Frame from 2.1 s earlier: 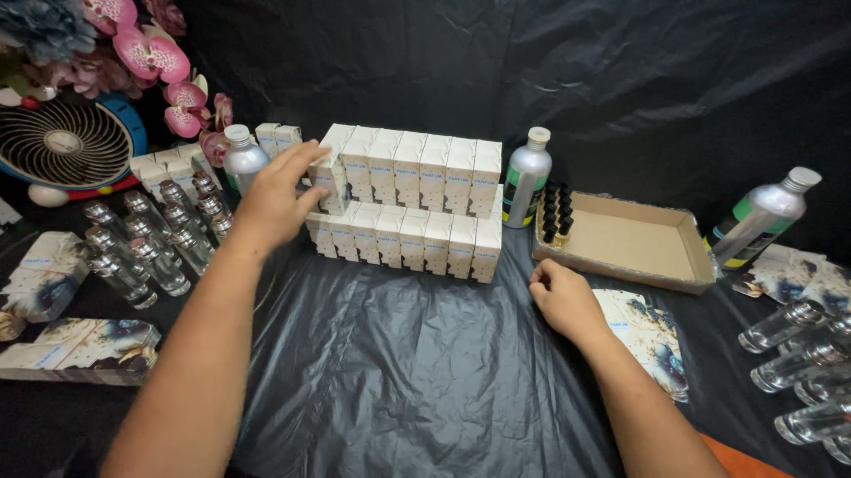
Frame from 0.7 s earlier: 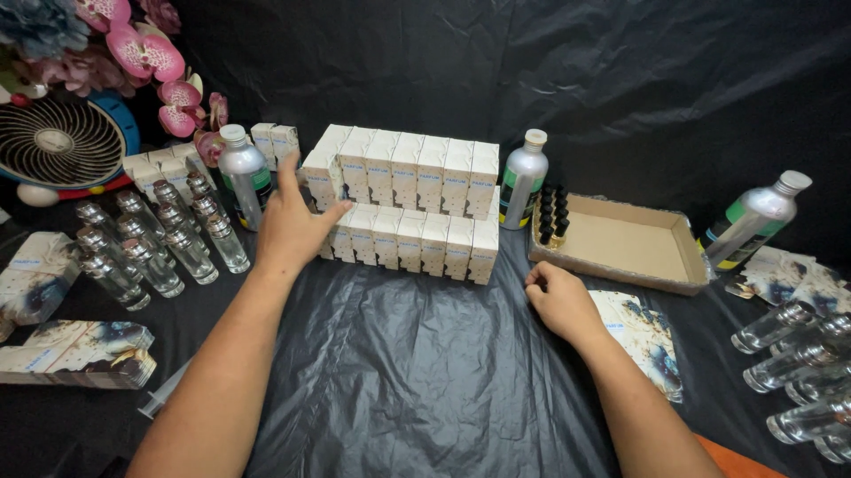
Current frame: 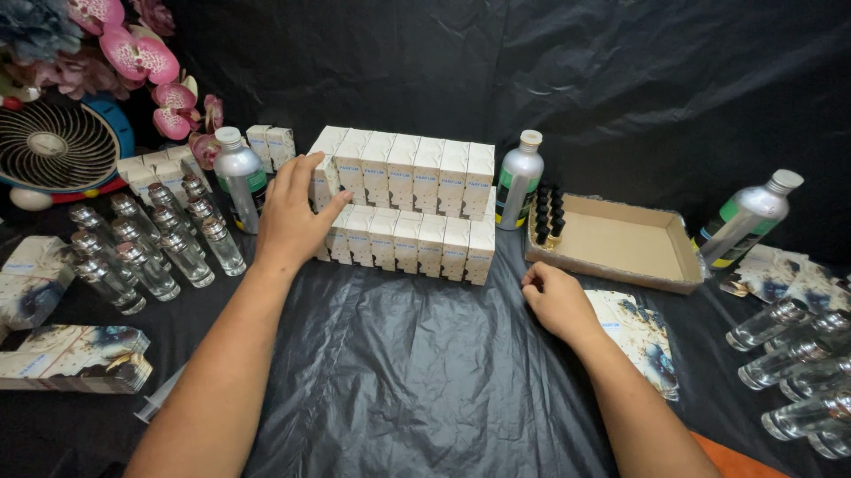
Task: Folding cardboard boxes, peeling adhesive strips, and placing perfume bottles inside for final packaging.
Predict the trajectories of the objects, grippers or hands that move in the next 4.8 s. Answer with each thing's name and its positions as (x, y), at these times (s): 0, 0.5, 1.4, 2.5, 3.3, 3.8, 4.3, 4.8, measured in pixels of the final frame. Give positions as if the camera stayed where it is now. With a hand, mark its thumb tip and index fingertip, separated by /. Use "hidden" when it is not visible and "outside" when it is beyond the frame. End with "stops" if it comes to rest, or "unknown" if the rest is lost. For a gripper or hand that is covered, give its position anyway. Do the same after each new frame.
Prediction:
cream and blue folding perfume carton: (633, 340) (633, 340) (633, 340) (633, 340) (633, 340) (627, 338) (526, 309) (487, 290)
left hand: (349, 192)/(320, 155) (325, 187)/(291, 143) (328, 218)/(299, 168) (342, 202)/(299, 176) (341, 172)/(275, 125) (504, 294)/(507, 256) (496, 305)/(490, 268) (491, 300)/(491, 268)
right hand: (527, 287)/(525, 287) (527, 288)/(525, 285) (527, 289)/(524, 285) (531, 283)/(526, 278) (599, 330)/(628, 308) (621, 309)/(632, 284) (534, 278)/(537, 270) (490, 266)/(495, 261)

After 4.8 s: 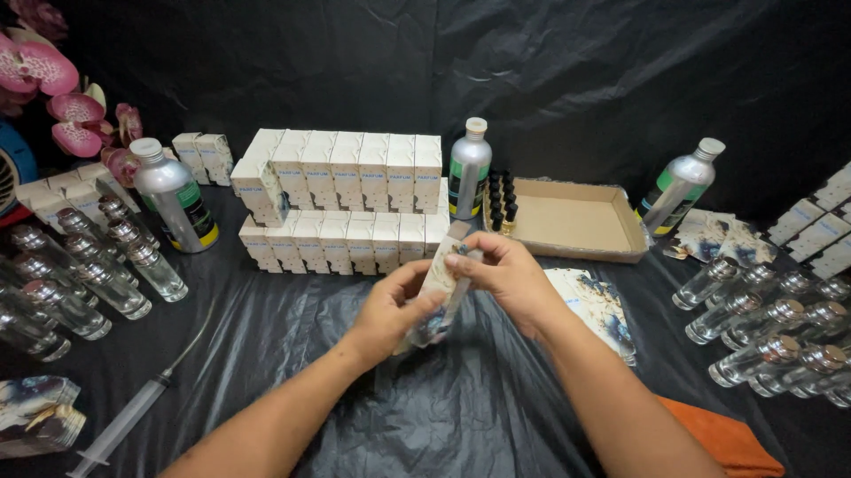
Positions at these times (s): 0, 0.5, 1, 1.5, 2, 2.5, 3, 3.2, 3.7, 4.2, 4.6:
cream and blue folding perfume carton: (439, 289) (440, 258) (448, 262) (449, 256) (450, 254) (451, 255) (461, 265) (462, 263) (423, 271) stops
left hand: (448, 296)/(445, 264) (443, 286)/(443, 286) (450, 296)/(449, 295) (443, 287)/(444, 291) (445, 289)/(445, 291) (446, 288)/(447, 293) (453, 298)/(454, 301) (449, 300)/(446, 296) (396, 254)/(389, 254) (442, 288)/(432, 287) (440, 292)/(430, 289)
right hand: (443, 262)/(447, 256) (434, 263)/(449, 238) (445, 262)/(444, 253) (444, 262)/(444, 250) (441, 265)/(441, 254) (438, 268)/(439, 258) (470, 247)/(468, 238) (476, 244)/(477, 238) (447, 306)/(445, 306) (431, 302)/(434, 303) (434, 301)/(437, 302)

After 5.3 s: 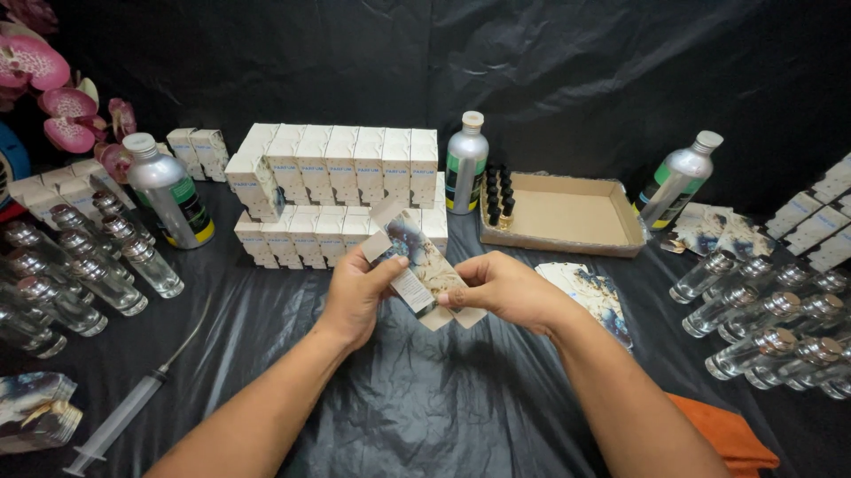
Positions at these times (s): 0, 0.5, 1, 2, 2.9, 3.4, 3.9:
cream and blue folding perfume carton: (419, 266) (417, 265) (427, 248) (443, 292) (451, 314) stops
left hand: (412, 258)/(402, 255) (427, 280)/(422, 274) (404, 248)/(405, 242) (439, 291)/(423, 247) (453, 306)/(449, 268) stops
right hand: (428, 305)/(428, 300) (435, 304)/(435, 299) (448, 272)/(442, 268) (452, 273)/(453, 235) (451, 240)/(449, 232) (454, 250)/(455, 238) (454, 248)/(452, 236)

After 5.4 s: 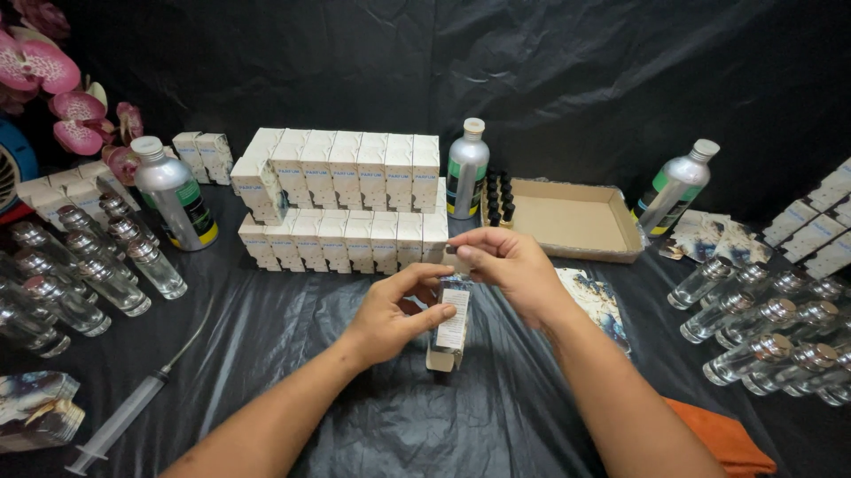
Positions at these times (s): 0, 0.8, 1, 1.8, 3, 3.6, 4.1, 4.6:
cream and blue folding perfume carton: (451, 319) (453, 320) (452, 320) (448, 311) (447, 269) (444, 286) (452, 308) (452, 310)
left hand: (453, 310)/(452, 271) (454, 313)/(454, 274) (452, 312)/(452, 273) (447, 302)/(443, 265) (428, 292)/(418, 250) (446, 314)/(439, 244) (451, 321)/(450, 272) (451, 322)/(452, 273)
right hand: (456, 252)/(452, 240) (453, 256)/(454, 244) (451, 256)/(449, 243) (455, 263)/(444, 254) (462, 265)/(482, 196) (443, 281)/(437, 254) (448, 249)/(446, 238) (451, 252)/(452, 238)

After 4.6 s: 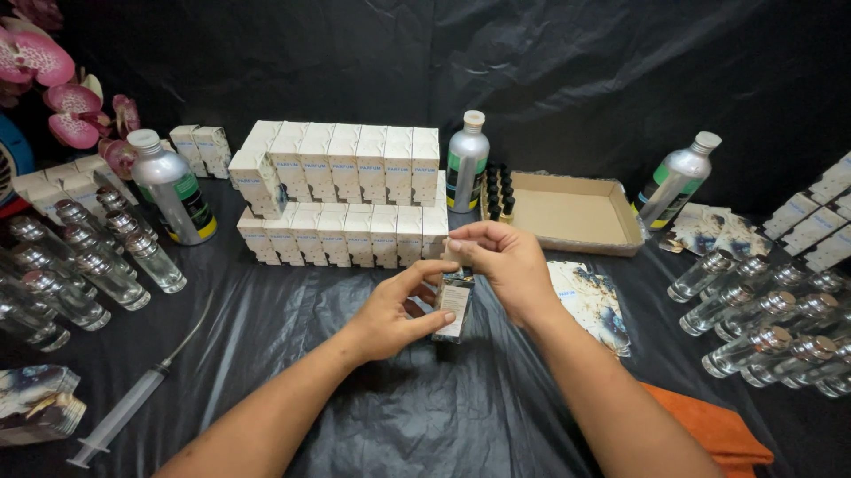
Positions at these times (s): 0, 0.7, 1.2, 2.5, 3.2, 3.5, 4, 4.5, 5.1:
left hand: (451, 316)/(452, 266) (451, 315)/(452, 265) (452, 318)/(454, 269) (452, 317)/(456, 268) (452, 319)/(455, 267) (450, 315)/(454, 266) (444, 309)/(445, 253) (439, 312)/(436, 243) (439, 310)/(427, 234)
right hand: (451, 246)/(452, 231) (452, 246)/(448, 232) (448, 250)/(449, 235) (454, 247)/(450, 233) (453, 249)/(452, 235) (457, 247)/(452, 234) (454, 283)/(453, 225) (458, 267)/(448, 203) (528, 225)/(525, 196)

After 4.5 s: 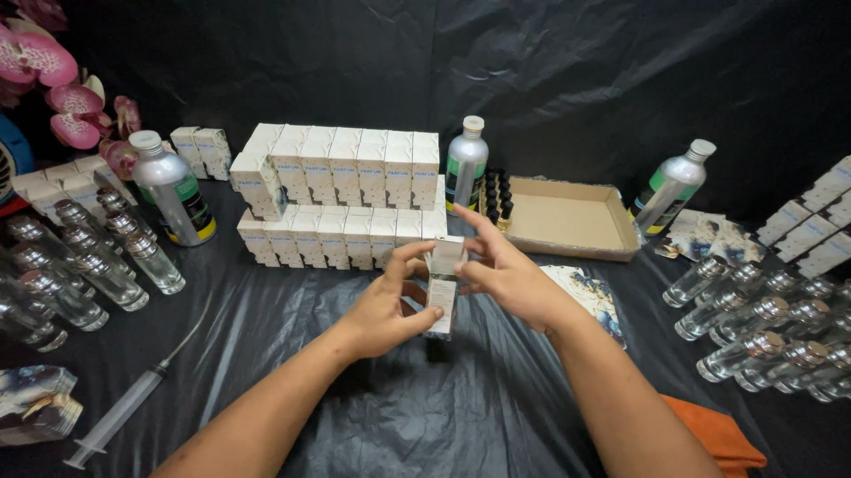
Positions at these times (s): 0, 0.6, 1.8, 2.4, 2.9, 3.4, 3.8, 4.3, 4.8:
cream and blue folding perfume carton: (441, 297) (446, 292) (440, 282) (438, 285) (437, 282) (436, 281) (434, 279) (433, 281) (423, 265)
small black-capped perfume bottle: (504, 216) (504, 216) (458, 223) (443, 252) hidden hidden hidden hidden hidden
left hand: (439, 314)/(436, 245) (438, 312)/(427, 237) (441, 298)/(432, 250) (438, 299)/(434, 253) (436, 294)/(423, 231) (438, 292)/(435, 247) (433, 288)/(423, 237) (433, 291)/(425, 240) (424, 270)/(414, 220)
right hand: (458, 269)/(449, 206) (527, 228)/(525, 199) (468, 206)/(473, 183) (441, 246)/(445, 225) (452, 255)/(439, 238) (452, 243)/(445, 224) (451, 247)/(444, 241) (445, 253)/(438, 246) (431, 312)/(437, 219)

